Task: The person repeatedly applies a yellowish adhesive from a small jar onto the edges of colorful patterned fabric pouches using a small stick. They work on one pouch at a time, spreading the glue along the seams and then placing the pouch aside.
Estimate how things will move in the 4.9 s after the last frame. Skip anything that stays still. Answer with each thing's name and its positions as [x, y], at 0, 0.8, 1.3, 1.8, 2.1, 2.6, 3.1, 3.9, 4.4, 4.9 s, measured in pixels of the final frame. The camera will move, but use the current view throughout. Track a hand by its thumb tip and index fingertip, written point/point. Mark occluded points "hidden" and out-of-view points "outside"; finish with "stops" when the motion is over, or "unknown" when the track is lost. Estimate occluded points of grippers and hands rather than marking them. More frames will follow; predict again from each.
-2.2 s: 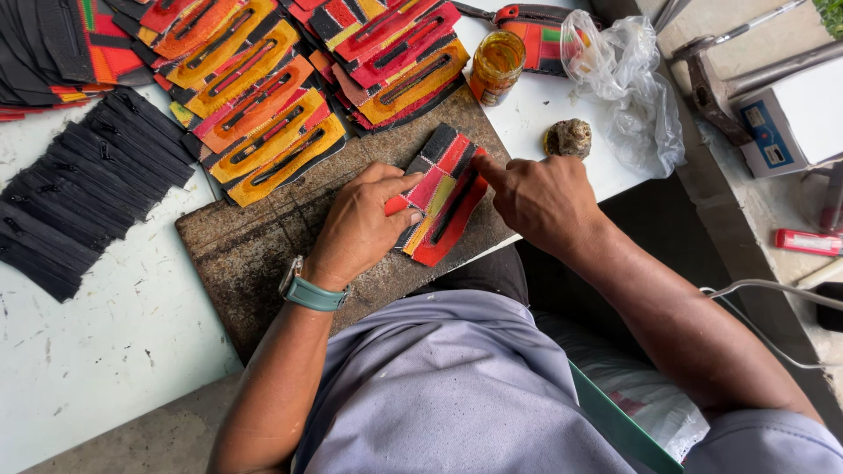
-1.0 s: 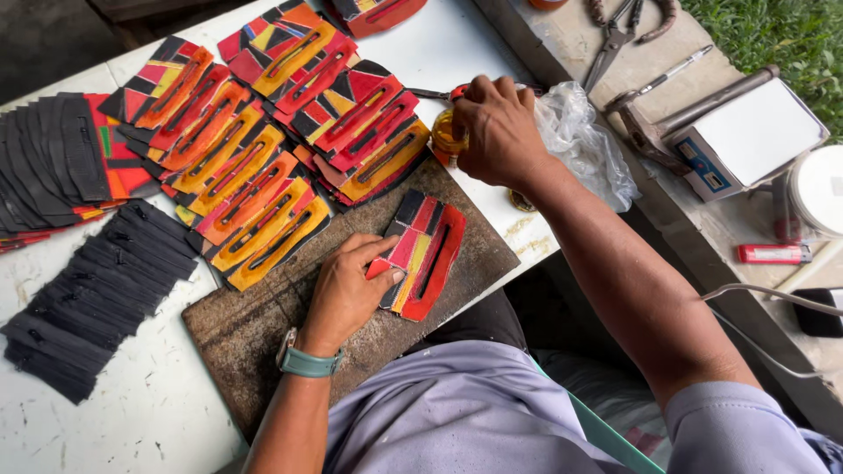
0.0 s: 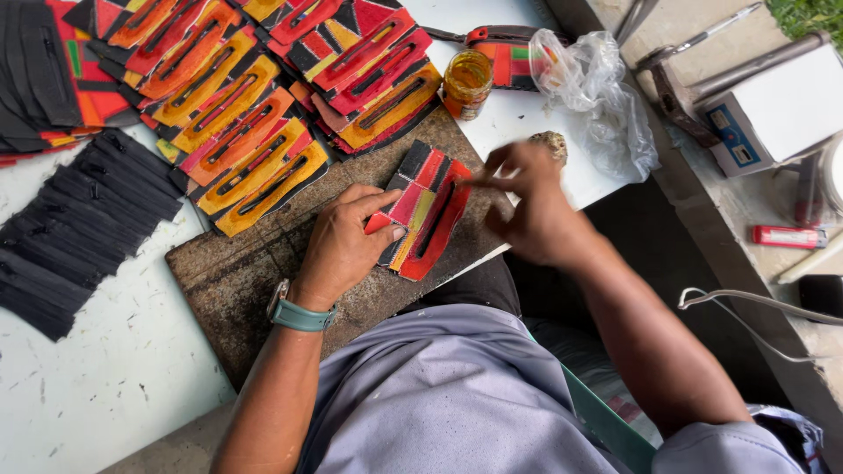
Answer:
left hand: [402, 230]/[397, 192] [399, 239]/[397, 193] [397, 245]/[398, 197] stops
right hand: [491, 212]/[459, 178] [492, 120]/[471, 86] [485, 257]/[454, 194] [472, 219]/[452, 177] [484, 130]/[466, 89] [505, 130]/[485, 89] [491, 263]/[459, 184] [469, 326]/[431, 249] [455, 287]/[423, 247] [470, 277]/[442, 239]

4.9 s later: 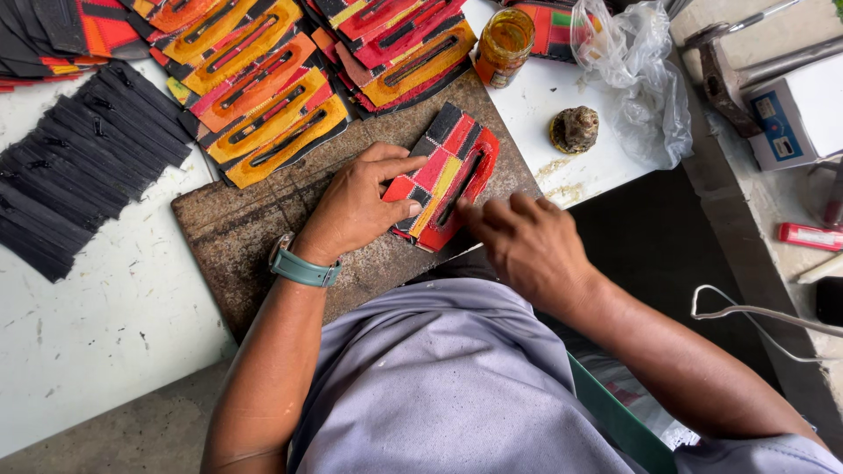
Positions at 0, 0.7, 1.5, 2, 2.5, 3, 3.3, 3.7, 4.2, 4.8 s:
right hand: [486, 247]/[461, 205] [499, 226]/[467, 192] [508, 198]/[469, 166] [493, 203]/[465, 171] [515, 78]/[508, 53] [498, 236]/[484, 129] [485, 257]/[458, 162] [481, 274]/[440, 206] [478, 258]/[448, 219] [499, 197]/[477, 154]

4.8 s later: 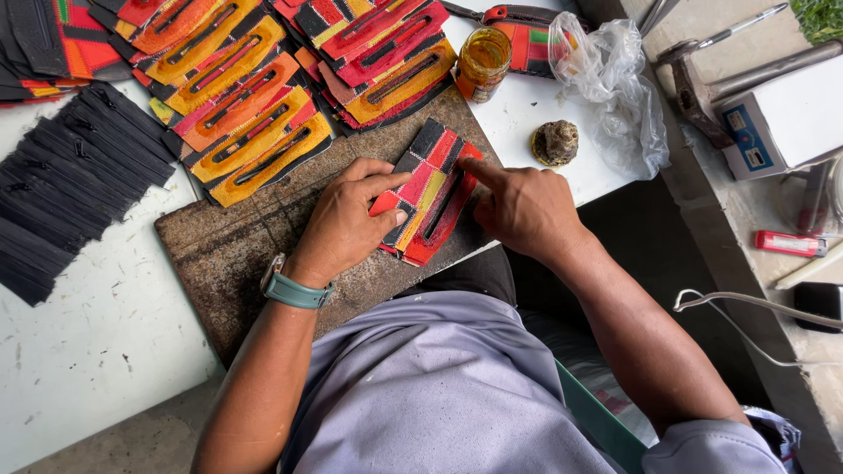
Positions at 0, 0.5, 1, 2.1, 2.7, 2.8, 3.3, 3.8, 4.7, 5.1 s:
red patchwork pouch panel with yellow stripe: [428, 192] outside outside stops
left hand: [402, 216]/[406, 175] outside outside [404, 194]/[385, 146] [395, 198]/[397, 160] stops
right hand: [483, 204]/[461, 163] [495, 173]/[488, 140] [497, 84]/[491, 30] [509, 233]/[479, 122] [475, 245]/[446, 159] [475, 262]/[436, 181] [467, 269]/[422, 198] [497, 75]/[490, 49] [453, 294]/[420, 194] [454, 282]/[410, 229]

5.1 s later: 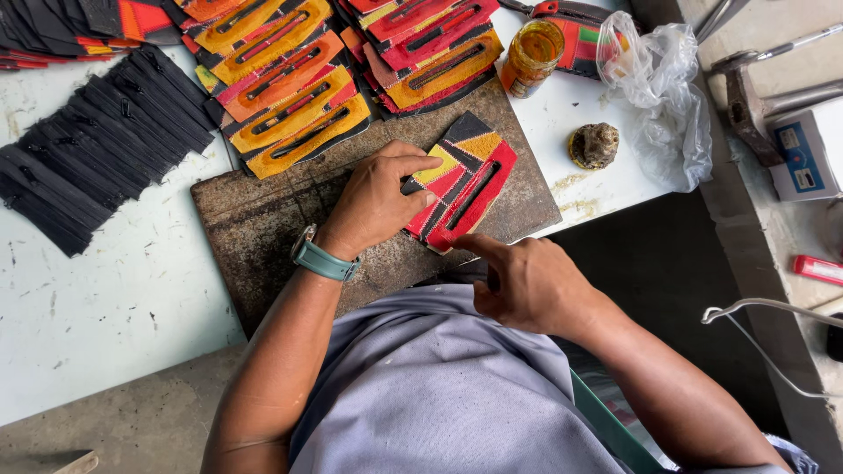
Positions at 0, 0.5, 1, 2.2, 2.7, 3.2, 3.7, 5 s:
right hand: [487, 289]/[447, 231] [520, 213]/[502, 149] [521, 191]/[503, 152] [578, 111]/[559, 74] [550, 190]/[522, 161] [518, 246]/[499, 163] [512, 275]/[477, 199] [555, 78]/[548, 56]

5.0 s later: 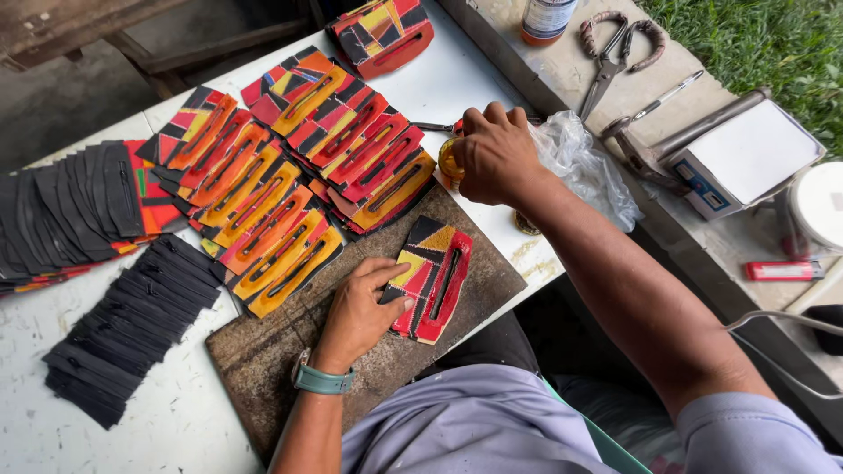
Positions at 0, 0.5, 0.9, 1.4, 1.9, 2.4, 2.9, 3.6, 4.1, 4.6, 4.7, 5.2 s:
red patchwork pouch panel with yellow triangles: [428, 279] [424, 276] [422, 276] [422, 283] [419, 280] [419, 279] [419, 280] [419, 280] [385, 255] [306, 89] [315, 84] [313, 84]
left hand: [410, 301]/[407, 264] [406, 301]/[404, 264] [406, 301]/[402, 267] [407, 304]/[403, 270] [404, 306]/[401, 271] [404, 304]/[401, 271] [404, 305]/[402, 270] [403, 304]/[402, 270] [354, 266]/[345, 252] [278, 101]/[268, 88] [293, 93]/[284, 80] [295, 97]/[270, 75]
right hand: [479, 184]/[469, 170] [480, 315]/[450, 240] [475, 376]/[429, 304] [457, 347]/[429, 314] [465, 341]/[437, 308] [467, 341]/[424, 316] [480, 286]/[447, 261] [453, 329]/[415, 309] [485, 293]/[459, 263] [458, 281]/[437, 252] [459, 266]/[443, 237] [469, 187]/[456, 158]

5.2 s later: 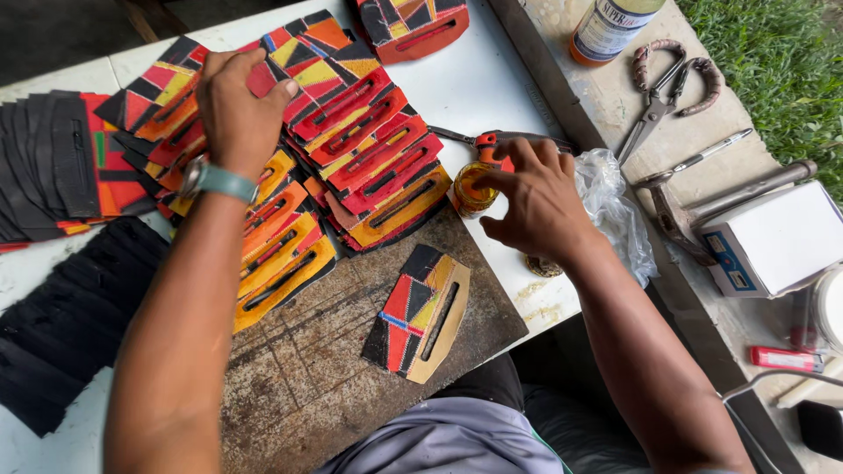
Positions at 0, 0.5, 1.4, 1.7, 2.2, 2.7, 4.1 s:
left hand: [291, 84]/[261, 53] [407, 343]/[390, 290] [402, 347]/[414, 310] stops
right hand: [491, 225]/[480, 188] [507, 232]/[490, 188] [483, 405]/[460, 303] [473, 414]/[442, 312] [464, 434]/[422, 335] [456, 400]/[429, 358] [500, 329]/[458, 302]

